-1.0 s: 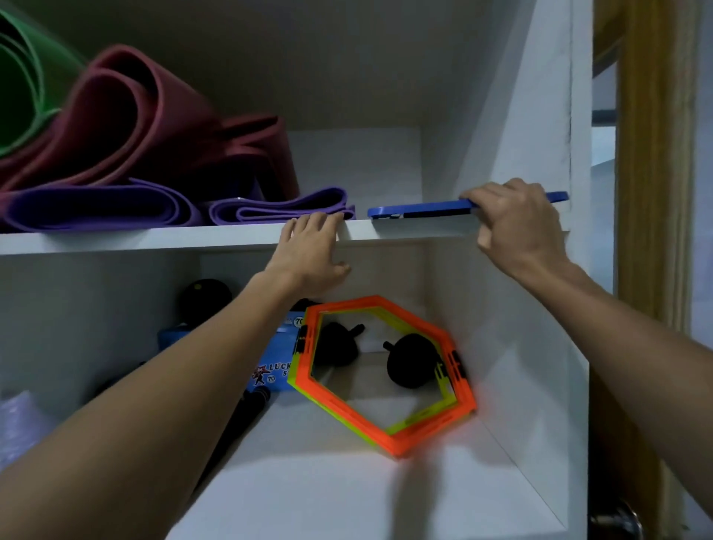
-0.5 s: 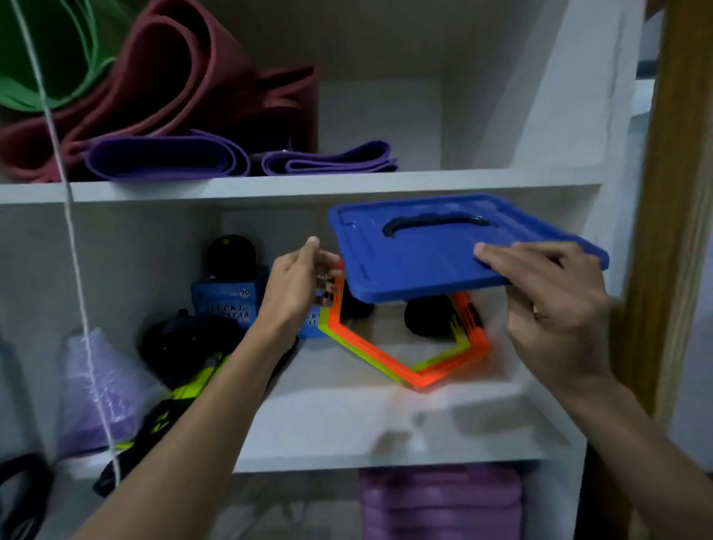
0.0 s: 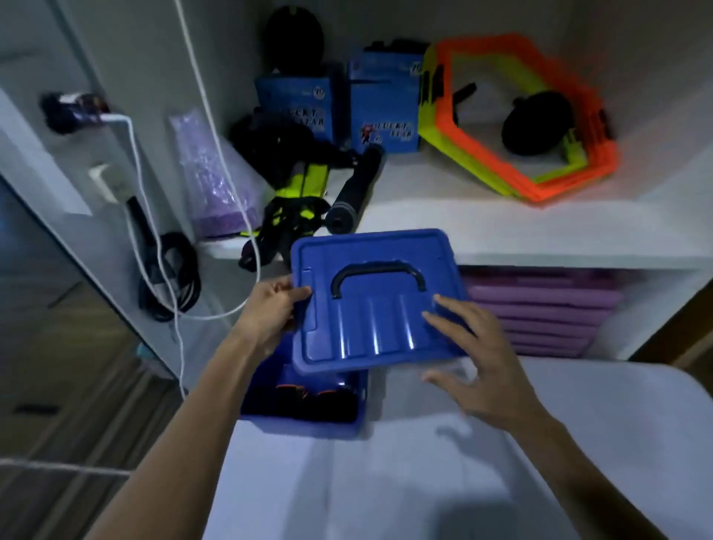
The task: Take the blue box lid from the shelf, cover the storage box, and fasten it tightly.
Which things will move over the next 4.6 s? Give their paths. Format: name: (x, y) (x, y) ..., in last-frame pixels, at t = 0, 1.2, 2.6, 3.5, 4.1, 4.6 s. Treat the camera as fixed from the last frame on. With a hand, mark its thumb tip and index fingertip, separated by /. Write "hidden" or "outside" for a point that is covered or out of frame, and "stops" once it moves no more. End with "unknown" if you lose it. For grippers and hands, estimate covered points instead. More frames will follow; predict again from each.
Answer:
blue box lid with black handle: (377, 298) (301, 376) (305, 376) (334, 395) (349, 399) (454, 377)
blue storage box with grey latches: (306, 399) (306, 399) (309, 391) (341, 413) (355, 425) (454, 414)
left hand: (310, 295)/(322, 289) (316, 376)/(313, 352) (337, 388)/(333, 356) (281, 384)/(279, 388) (289, 394)/(290, 406) (391, 380)/(394, 388)
right hand: (420, 366)/(427, 313) (356, 381)/(373, 378) (358, 381)/(362, 390) (392, 398)/(391, 395) (409, 399)/(414, 403) (525, 403)/(518, 404)

